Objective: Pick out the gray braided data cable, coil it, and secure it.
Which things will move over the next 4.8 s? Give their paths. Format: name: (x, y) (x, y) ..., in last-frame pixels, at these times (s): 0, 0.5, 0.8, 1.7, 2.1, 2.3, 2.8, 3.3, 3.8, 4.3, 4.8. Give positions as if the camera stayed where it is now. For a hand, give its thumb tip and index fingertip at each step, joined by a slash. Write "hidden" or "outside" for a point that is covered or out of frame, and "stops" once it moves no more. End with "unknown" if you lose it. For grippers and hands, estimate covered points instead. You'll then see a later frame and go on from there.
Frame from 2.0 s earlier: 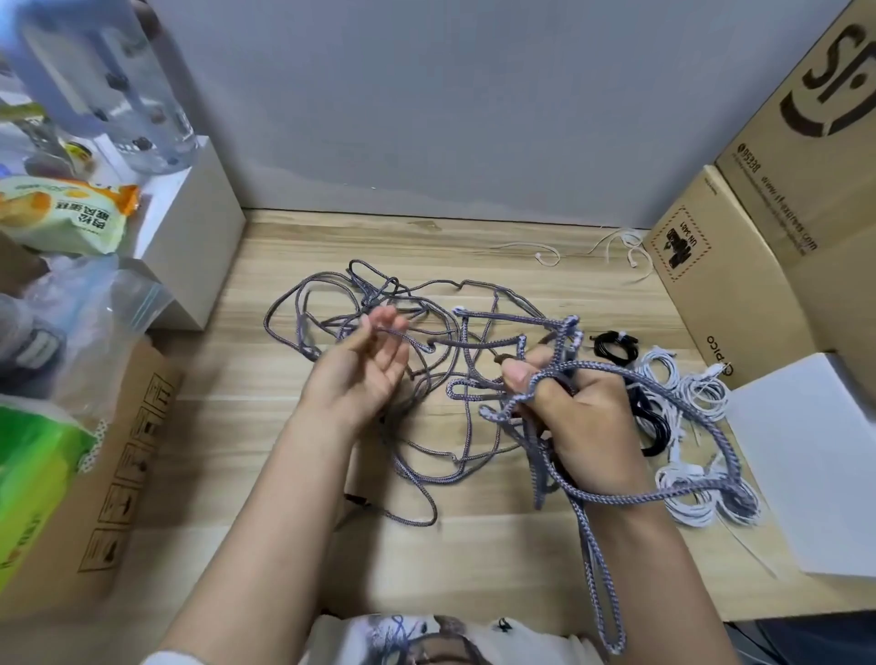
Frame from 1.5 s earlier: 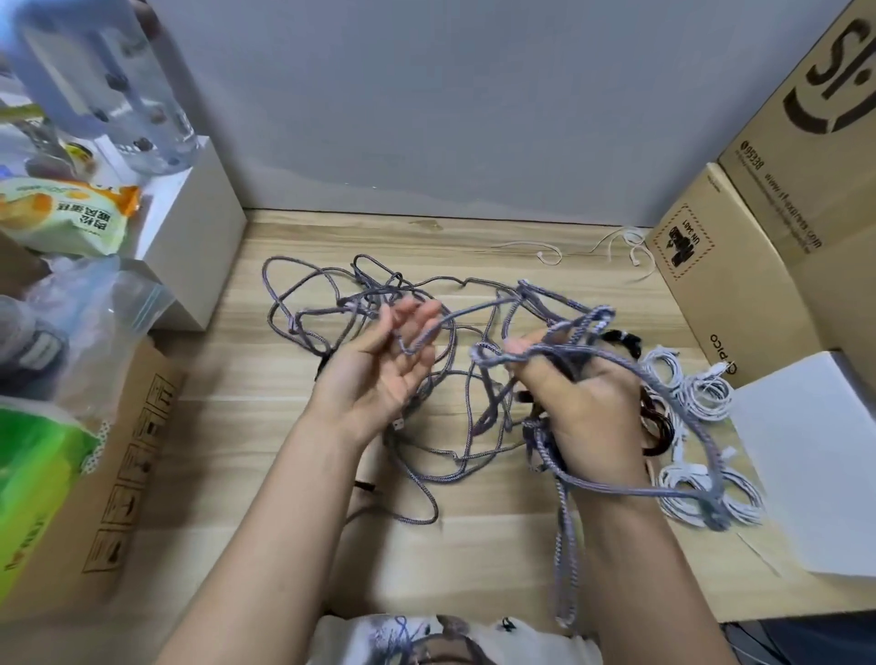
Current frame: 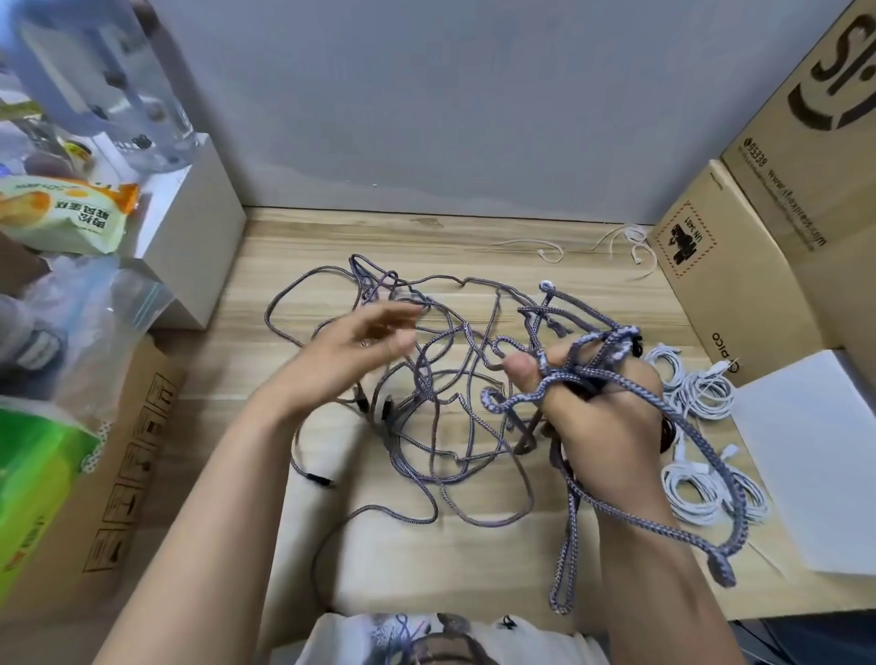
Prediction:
gray braided data cable: (582, 384) (564, 359) (520, 383) (599, 321) (597, 324) (599, 333) (566, 352) (514, 388) (448, 382) (480, 429) (480, 465)
tangle of gray cables: (390, 322) (390, 322) (390, 322) (380, 276) (367, 254) (368, 251) (370, 256) (372, 263) stops
left hand: (422, 340)/(425, 316) (463, 342)/(457, 364) (497, 347)/(500, 383) (440, 384)/(443, 352) (411, 334)/(418, 320) (439, 413)/(449, 427) (434, 324)/(457, 339) (388, 311)/(399, 340) (409, 293)/(410, 330) (464, 349)/(436, 413) (460, 286)/(521, 273)
right hand: (489, 369)/(512, 376) (498, 356)/(520, 328) (430, 409)/(455, 383) (547, 319)/(566, 298) (548, 321)/(557, 319) (551, 325)/(560, 323) (520, 342)/(528, 359) (490, 380)/(485, 370) (494, 377)/(488, 353) (522, 326)/(514, 348) (468, 356)/(451, 395)

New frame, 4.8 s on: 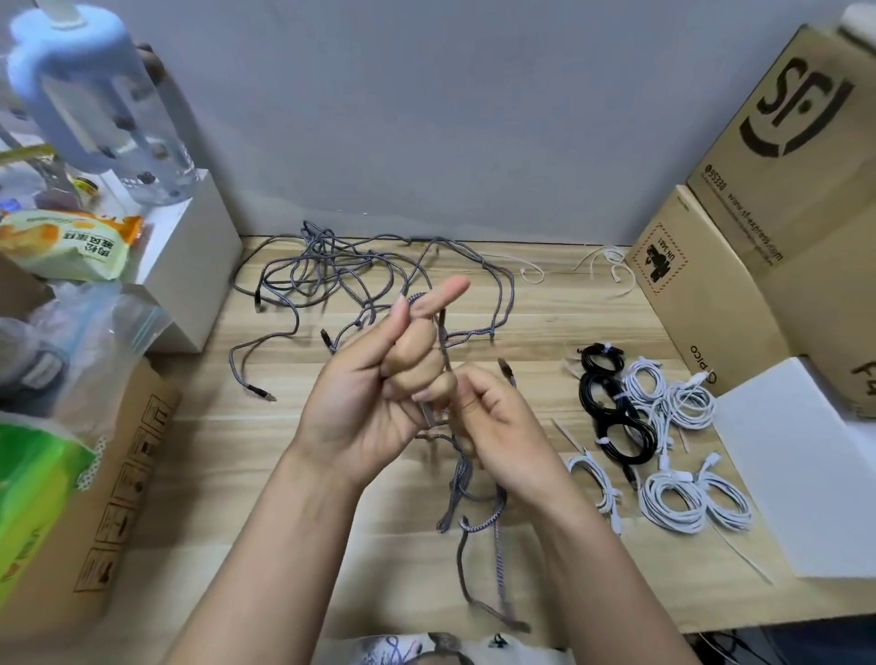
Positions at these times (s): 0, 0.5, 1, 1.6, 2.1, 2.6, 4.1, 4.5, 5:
gray braided data cable: (458, 466) (444, 409) (432, 407) (473, 418) (433, 404) (434, 423) (431, 392) (426, 398) (398, 392)
left hand: (434, 298)/(491, 286) (419, 332)/(446, 337) (417, 324)/(425, 303) (455, 385)/(476, 428) (389, 280)/(417, 258) (445, 363)/(447, 337) (393, 312)/(408, 335) (410, 339)/(377, 374) (365, 275)/(399, 254)
right hand: (448, 366)/(433, 404) (408, 433)/(421, 466) (413, 438)/(450, 460) (469, 378)/(478, 359) (418, 435)/(429, 457) (424, 422)/(433, 418) (484, 383)/(471, 410) (548, 337)/(517, 359) (394, 425)/(398, 476)

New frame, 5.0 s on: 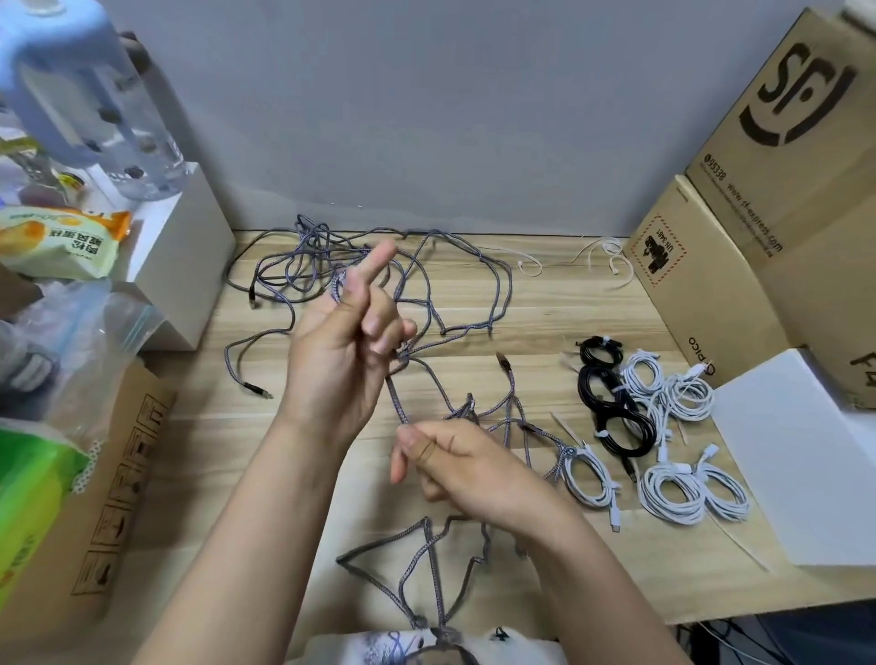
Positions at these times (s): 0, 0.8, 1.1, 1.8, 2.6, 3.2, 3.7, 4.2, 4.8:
gray braided data cable: (397, 391) (427, 409) (425, 381) (369, 355) (406, 399) (365, 334) (416, 454) (395, 332) (349, 327)
left hand: (362, 272)/(396, 249) (414, 408)/(391, 445) (406, 347)/(419, 387) (386, 339)/(396, 335) (404, 375)/(405, 429) (392, 319)/(393, 332) (431, 407)/(406, 478) (380, 295)/(404, 310) (366, 302)/(380, 300)
right hand: (393, 424)/(398, 475) (459, 381)/(491, 375) (438, 379)/(428, 416) (422, 427)/(447, 467) (442, 371)/(448, 417) (384, 448)/(418, 488) (413, 429)/(455, 440) (415, 406)/(437, 459) (404, 469)/(413, 470)

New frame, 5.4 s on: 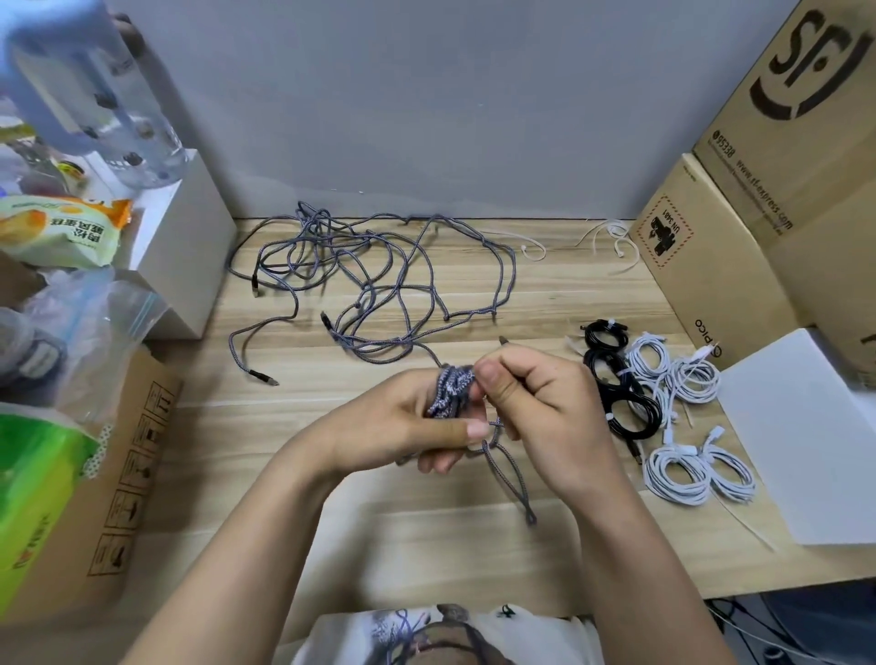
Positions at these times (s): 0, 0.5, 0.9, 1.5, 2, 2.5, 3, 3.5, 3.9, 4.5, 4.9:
gray braided data cable: (452, 394) (429, 345) (386, 320) (420, 350) (420, 376) (391, 331) (381, 319) (415, 393) (413, 342) (379, 323) (416, 370)
left hand: (492, 425)/(478, 428) (431, 327)/(442, 359) (391, 295)/(414, 269) (430, 328)/(452, 361) (445, 389)/(460, 402) (413, 316)/(433, 277) (426, 313)/(427, 321) (439, 391)/(434, 433) (407, 315)/(454, 313) (411, 321)/(412, 297) (437, 348)/(461, 376)
right hand: (473, 361)/(473, 398) (473, 327)/(449, 378) (382, 435)/(390, 452) (433, 396)/(446, 429) (471, 348)/(470, 378) (421, 386)/(417, 415) (391, 428)/(401, 466) (454, 356)/(455, 358) (437, 361)/(435, 392) (420, 462)/(417, 477) (441, 411)/(455, 428)

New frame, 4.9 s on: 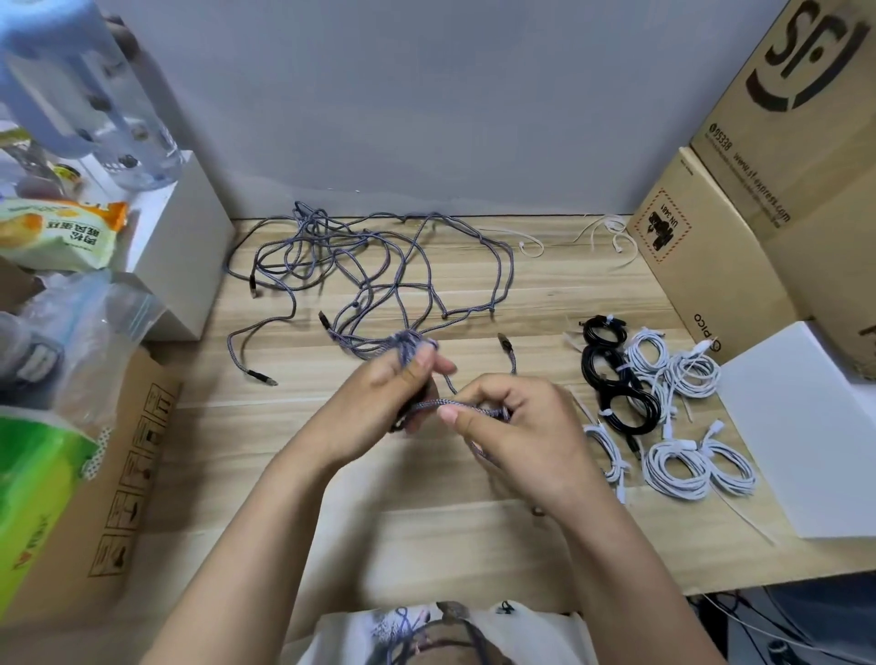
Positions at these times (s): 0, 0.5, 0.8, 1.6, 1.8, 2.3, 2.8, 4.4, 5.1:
gray braided data cable: (411, 367) (439, 418) (420, 389) (385, 329) (414, 362) (414, 428) (409, 328) (336, 317) (428, 415)
left hand: (431, 346)/(457, 374) (465, 425)/(463, 468) (424, 366)/(461, 431) (418, 327)/(428, 321) (438, 337)/(452, 393) (431, 450)/(431, 476) (401, 282)/(433, 290) (294, 252)/(324, 259) (455, 388)/(443, 447)
right hand: (436, 409)/(449, 426) (456, 378)/(472, 374) (478, 350)/(448, 365) (380, 453)/(411, 435) (415, 427)/(452, 406) (475, 381)/(513, 367) (458, 356)/(459, 410) (440, 394)/(470, 457) (443, 414)/(460, 429)

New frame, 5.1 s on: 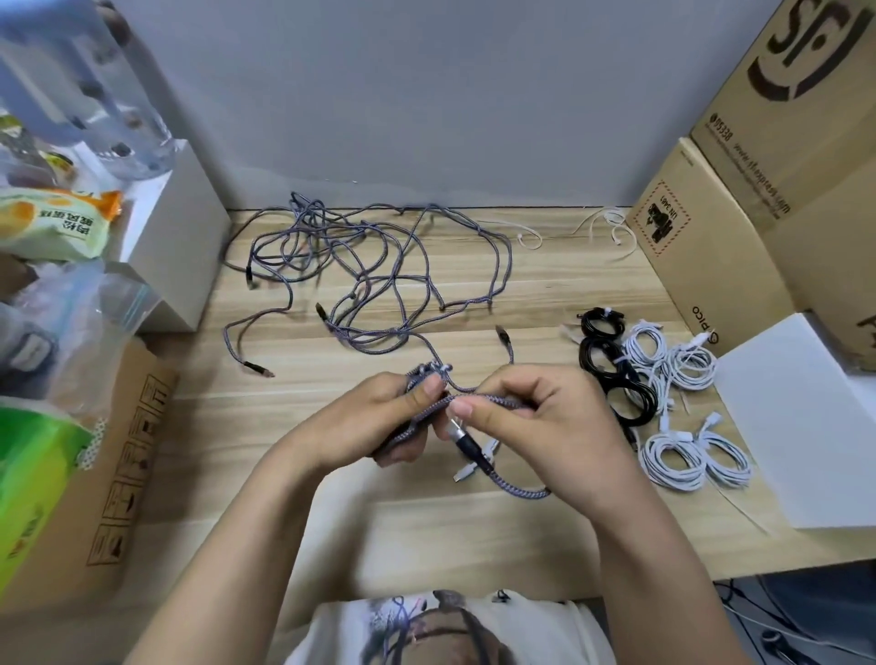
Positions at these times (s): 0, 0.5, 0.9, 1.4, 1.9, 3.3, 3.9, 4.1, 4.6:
gray braided data cable: (424, 404) (403, 391) (384, 362) (374, 340) (374, 390) (509, 295) (497, 338) (468, 354) (449, 374)
white twist tie: (526, 234) (526, 234) (526, 234) (526, 234) (526, 234) (539, 221) hidden hidden hidden
left hand: (451, 377)/(439, 437) (426, 409)/(417, 435) (391, 342)/(423, 339) (409, 340)/(417, 308) (416, 392)/(422, 375) (536, 294)/(535, 298) (519, 293)/(540, 285) (469, 318)/(493, 307) (473, 377)/(488, 390)
right hand: (439, 403)/(456, 418) (498, 367)/(498, 384) (494, 366)/(489, 345) (413, 424)/(437, 441) (450, 350)/(445, 342) (543, 237)/(542, 241) (494, 355)/(482, 342) (470, 366)/(450, 351) (460, 339)/(456, 384)

